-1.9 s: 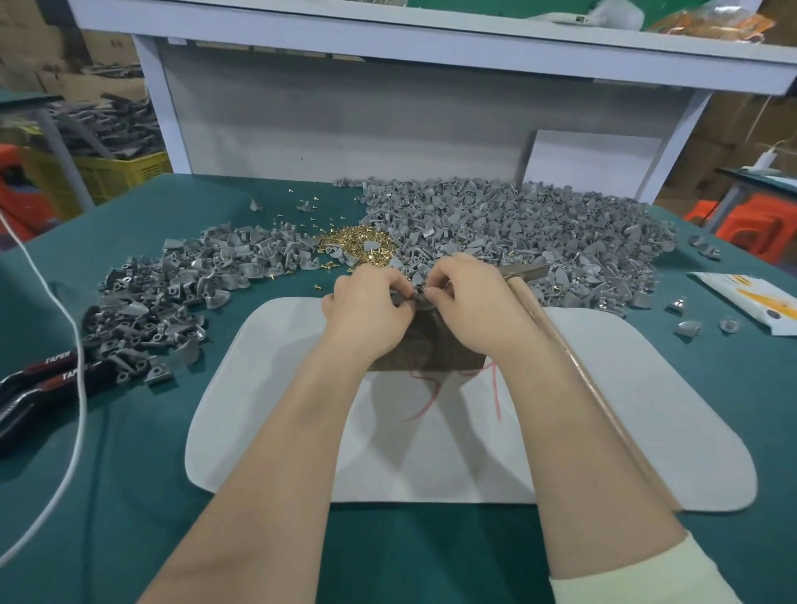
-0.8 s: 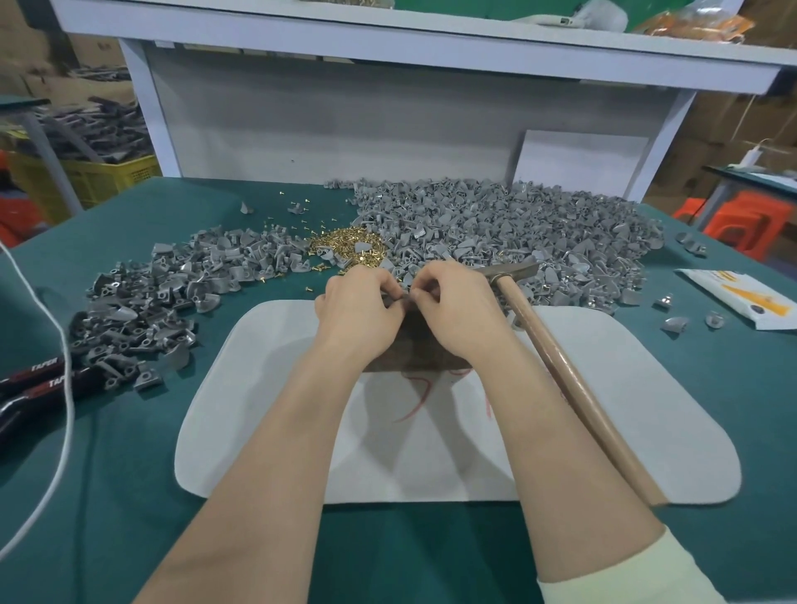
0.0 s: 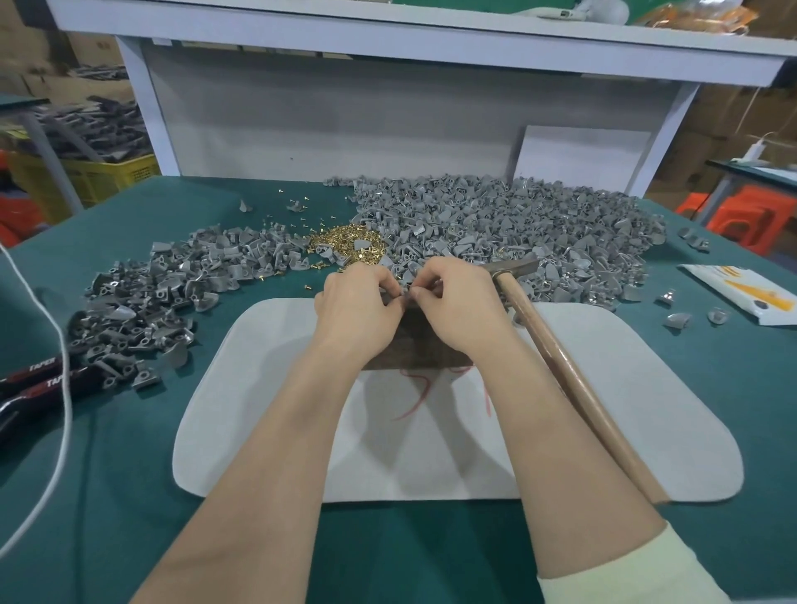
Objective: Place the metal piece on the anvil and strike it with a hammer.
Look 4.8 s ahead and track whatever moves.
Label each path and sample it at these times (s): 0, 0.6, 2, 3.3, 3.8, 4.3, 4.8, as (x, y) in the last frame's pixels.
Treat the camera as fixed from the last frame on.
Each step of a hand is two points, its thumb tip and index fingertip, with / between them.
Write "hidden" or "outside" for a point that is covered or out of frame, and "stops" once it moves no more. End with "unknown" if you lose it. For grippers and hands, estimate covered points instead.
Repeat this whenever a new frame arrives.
wooden-handled hammer: (562, 364) (562, 364) (562, 364) (509, 304) (511, 284) (504, 304) (510, 305)
small gray metal piece: (407, 298) (415, 298) (406, 298) (393, 294) stops
left hand: (408, 292)/(404, 293) (406, 293)/(400, 297) (403, 292)/(402, 292) (384, 290)/(385, 293) stops
right hand: (413, 284)/(412, 287) (424, 278)/(412, 284) (412, 284)/(409, 287) (455, 279)/(430, 246) (466, 258)/(443, 218) (453, 277)/(427, 243) (461, 278)/(436, 243)

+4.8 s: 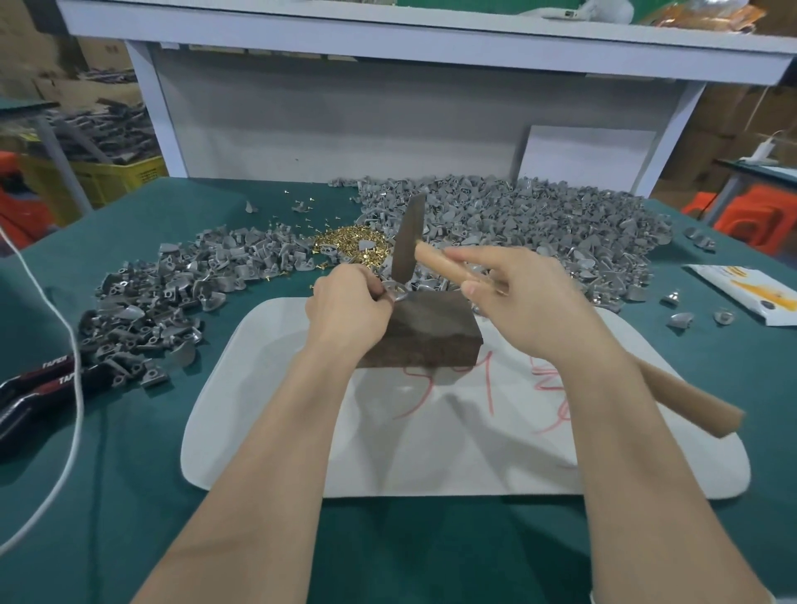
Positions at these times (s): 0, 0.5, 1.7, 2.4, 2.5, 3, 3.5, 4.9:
wooden-handled hammer: (513, 304) (527, 350) (536, 361) stops
small gray metal piece: hidden hidden (247, 258) (286, 256) (288, 256) (339, 238) (424, 297) (430, 303)
left hand: (390, 292)/(389, 295) (391, 278)/(395, 284) (254, 266)/(240, 257) (278, 263)/(275, 253) (278, 266)/(275, 254) (328, 243)/(331, 213) (425, 296)/(421, 286) (408, 297)/(434, 302)
right hand: (465, 278)/(440, 243) (480, 302)/(478, 297) (329, 266)/(322, 271) (321, 251)/(312, 255) (328, 277)/(331, 283) (352, 245)/(346, 251) (447, 278)/(436, 260) (445, 281)/(440, 282)

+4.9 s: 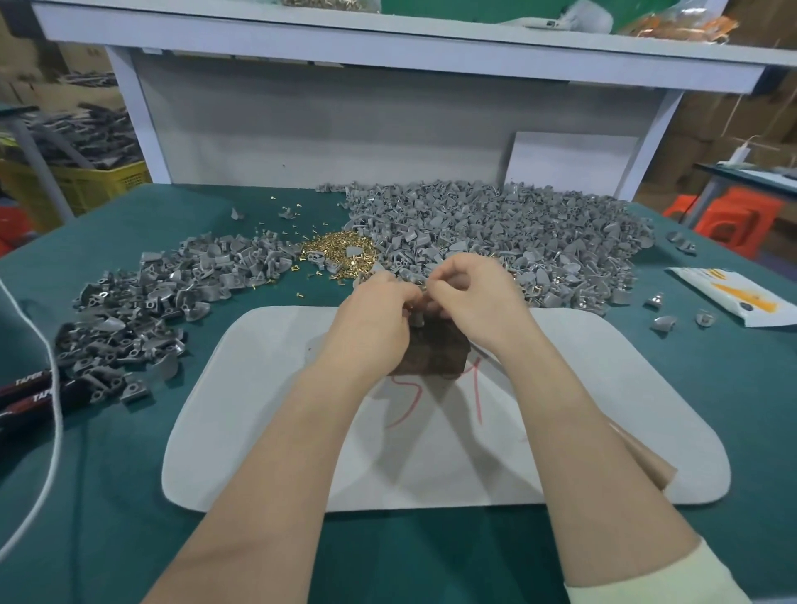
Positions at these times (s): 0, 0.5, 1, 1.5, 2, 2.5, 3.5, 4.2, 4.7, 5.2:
left hand: (396, 305)/(422, 310) (405, 313)/(423, 310) (405, 311)/(407, 313) stops
right hand: (432, 288)/(427, 290) (440, 291)/(433, 294) (418, 301)/(412, 304) (410, 299)/(405, 300) (414, 298)/(405, 299) (414, 296)/(407, 302) (413, 294)/(408, 305) (427, 294)/(409, 295) (414, 299)/(408, 298) (423, 290)/(410, 292)

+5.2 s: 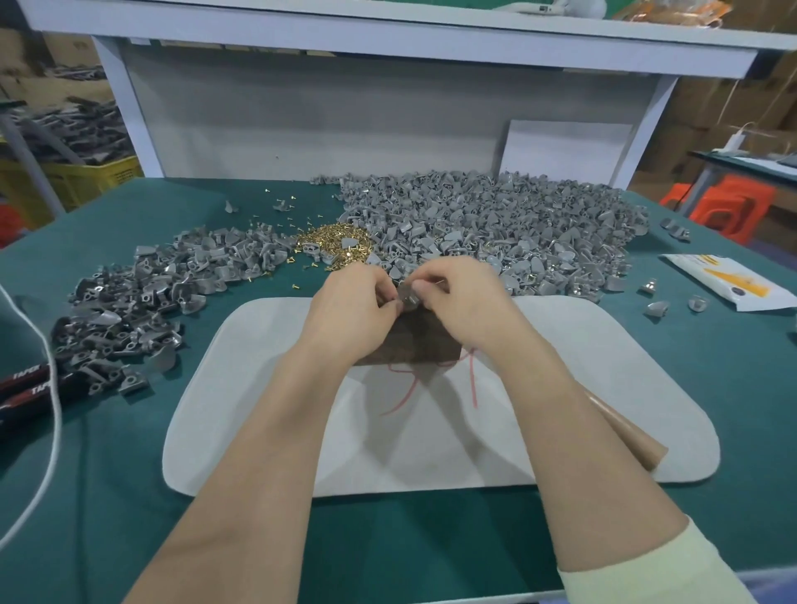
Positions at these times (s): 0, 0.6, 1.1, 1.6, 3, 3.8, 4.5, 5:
wooden-handled hammer: (554, 375) (522, 327) (520, 283) (508, 304) (512, 303) (517, 335) (500, 330) (500, 330)
small gray metal piece: (407, 296) (395, 294) (388, 293) (386, 295) (385, 291) (405, 282) hidden hidden
left hand: (399, 298)/(397, 302) (384, 295)/(384, 302) (381, 292)/(377, 298) (381, 292)/(374, 300) (381, 291)/(376, 301) (398, 284)/(395, 288) (389, 258)/(381, 249) (379, 265)/(373, 256)
right hand: (417, 278)/(405, 281) (464, 289)/(490, 329) (481, 273)/(459, 235) (455, 291)/(429, 256) (465, 283)/(441, 245) (461, 298)/(461, 295) (454, 234)/(472, 187) (460, 287)/(467, 295)

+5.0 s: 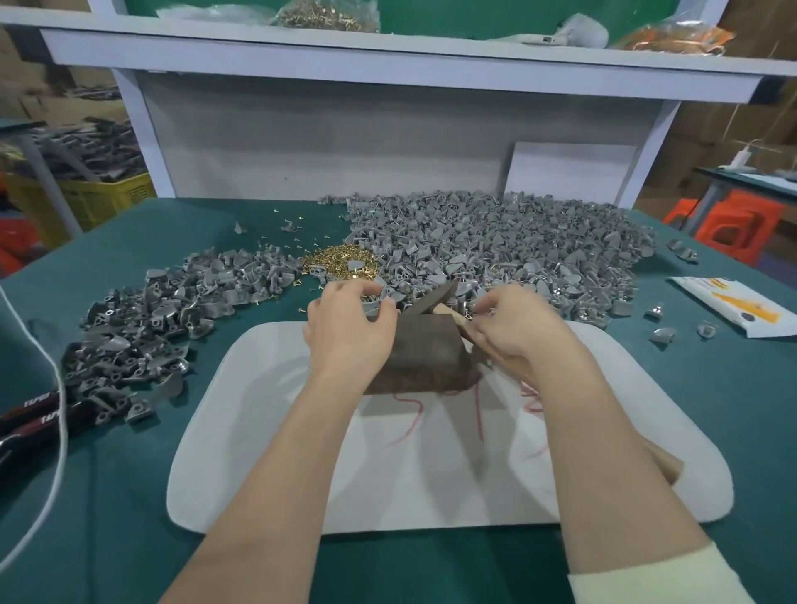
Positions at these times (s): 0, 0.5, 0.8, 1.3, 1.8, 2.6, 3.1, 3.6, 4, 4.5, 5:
small gray metal piece: hidden hidden hidden (249, 271) (304, 270) (415, 319) (418, 330) stops
left hand: (385, 294)/(380, 284) (267, 322)/(259, 300) (218, 341)/(224, 330) (254, 270)/(240, 257) (307, 268)/(300, 269) (412, 309)/(415, 317) (419, 301)/(420, 305) (408, 330)/(407, 337) stops
right hand: (466, 314)/(473, 321) (467, 328)/(462, 332) (464, 298)/(459, 292) (315, 303)/(311, 302) (331, 255)/(326, 261) (421, 309)/(416, 291) (420, 296)/(417, 307) (420, 320)/(419, 325) (417, 318)/(417, 324) (420, 317)/(415, 328) (416, 316)/(413, 329)

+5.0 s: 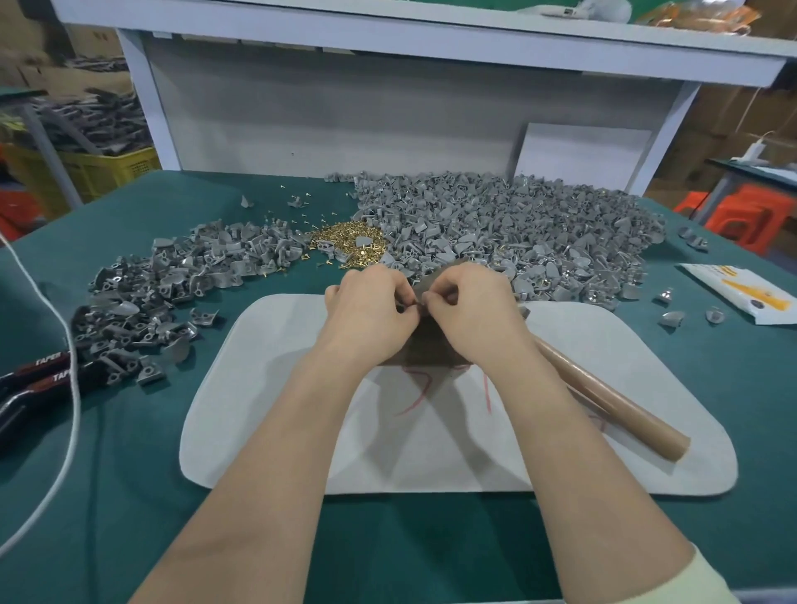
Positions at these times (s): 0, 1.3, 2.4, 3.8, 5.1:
wooden-handled hammer: (573, 376) (538, 308) (535, 325) (536, 340) (526, 327)
small gray metal piece: (422, 306) (405, 295) (399, 297) (401, 294) hidden
left hand: (415, 301)/(412, 310) (393, 294)/(395, 304) (392, 297)/(393, 302) (392, 291)/(396, 298) (412, 252)/(399, 241)
right hand: (427, 289)/(423, 302) (499, 280)/(496, 274) (480, 294)/(458, 254) (482, 290)/(487, 287) (439, 237)/(462, 195)

